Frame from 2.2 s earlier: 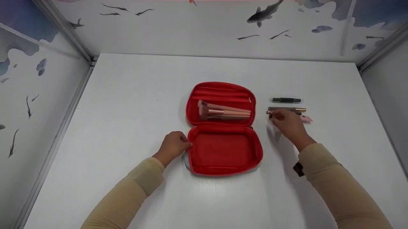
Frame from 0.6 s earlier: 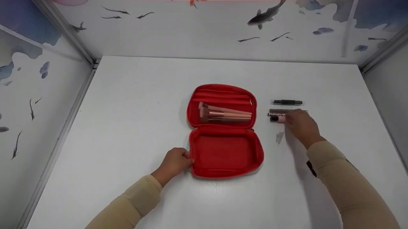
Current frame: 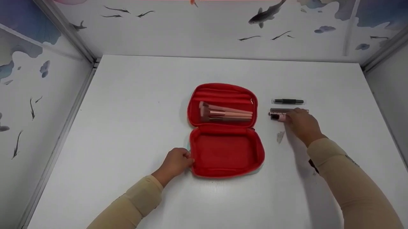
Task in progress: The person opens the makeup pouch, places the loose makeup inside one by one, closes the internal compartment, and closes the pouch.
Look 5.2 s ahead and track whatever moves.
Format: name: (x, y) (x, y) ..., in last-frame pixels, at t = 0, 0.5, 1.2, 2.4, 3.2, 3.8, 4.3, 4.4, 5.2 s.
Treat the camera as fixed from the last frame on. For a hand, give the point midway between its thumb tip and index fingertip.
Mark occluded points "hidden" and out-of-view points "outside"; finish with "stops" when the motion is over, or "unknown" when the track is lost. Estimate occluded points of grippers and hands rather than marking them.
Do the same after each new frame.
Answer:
pink cosmetic tube with black cap: (287, 118) (287, 120) (285, 118) (269, 124) (240, 141) (228, 155) (226, 160) (226, 161) (224, 165)
right hand: (289, 119) (288, 120) (287, 119) (266, 122) (237, 142) (229, 158) (228, 163) (228, 164) (224, 169)

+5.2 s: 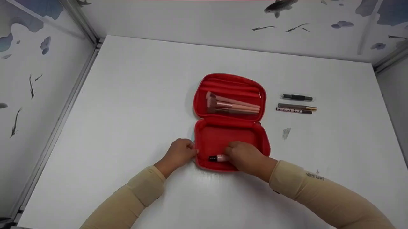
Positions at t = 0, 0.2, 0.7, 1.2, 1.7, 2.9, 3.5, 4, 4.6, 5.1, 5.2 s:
pink patterned makeup pencil with dark cap: (294, 111) (294, 111) (294, 111) (294, 111) (294, 111) (294, 111) (294, 111) (294, 111) (285, 106) stops
right hand: (228, 161) (230, 162) (232, 160) (240, 151) (252, 142) (276, 123) (283, 119) (286, 115) (288, 113) stops

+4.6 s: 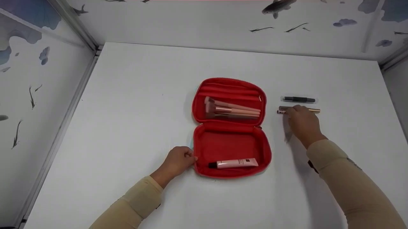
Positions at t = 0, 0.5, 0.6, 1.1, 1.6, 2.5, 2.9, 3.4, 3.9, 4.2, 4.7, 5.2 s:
pink patterned makeup pencil with dark cap: (283, 113) (283, 112) (283, 112) (284, 115) (283, 115) (281, 117) (276, 120) (260, 131) (243, 143) (237, 148) (230, 154) (228, 156)
right hand: (290, 116) (291, 116) (292, 116) (292, 116) (290, 117) (284, 117) (277, 123) (261, 133) (246, 144) (239, 150) (232, 157) (232, 159)

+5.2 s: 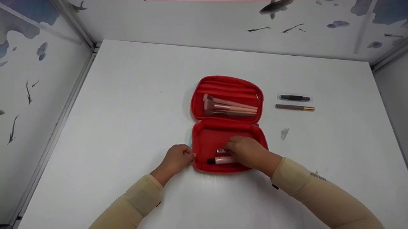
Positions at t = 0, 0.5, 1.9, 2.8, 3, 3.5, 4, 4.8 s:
right hand: (230, 155) (230, 157) (228, 155) (247, 130) (257, 122) (275, 113) (283, 113) (291, 111)

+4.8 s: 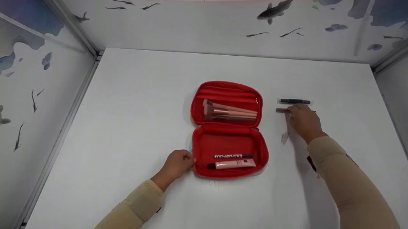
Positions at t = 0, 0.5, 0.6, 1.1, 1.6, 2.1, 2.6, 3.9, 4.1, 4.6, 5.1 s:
brown makeup pen with gold end: (293, 111) (290, 110) (289, 110) (289, 111) (286, 114) (282, 114) (281, 117) (248, 142) (245, 145) (234, 152) (227, 153)
right hand: (291, 115) (290, 111) (290, 111) (289, 112) (288, 115) (284, 117) (283, 120) (249, 144) (245, 147) (238, 154) (234, 158)

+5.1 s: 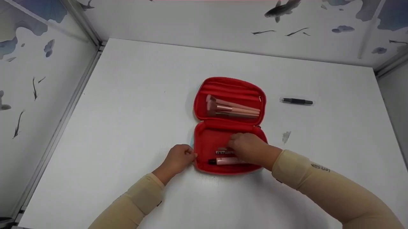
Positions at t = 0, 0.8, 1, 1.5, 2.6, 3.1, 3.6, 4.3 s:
right hand: (235, 154) (232, 155) (231, 155) (231, 157) (242, 134) (269, 115) (287, 107) (294, 105)

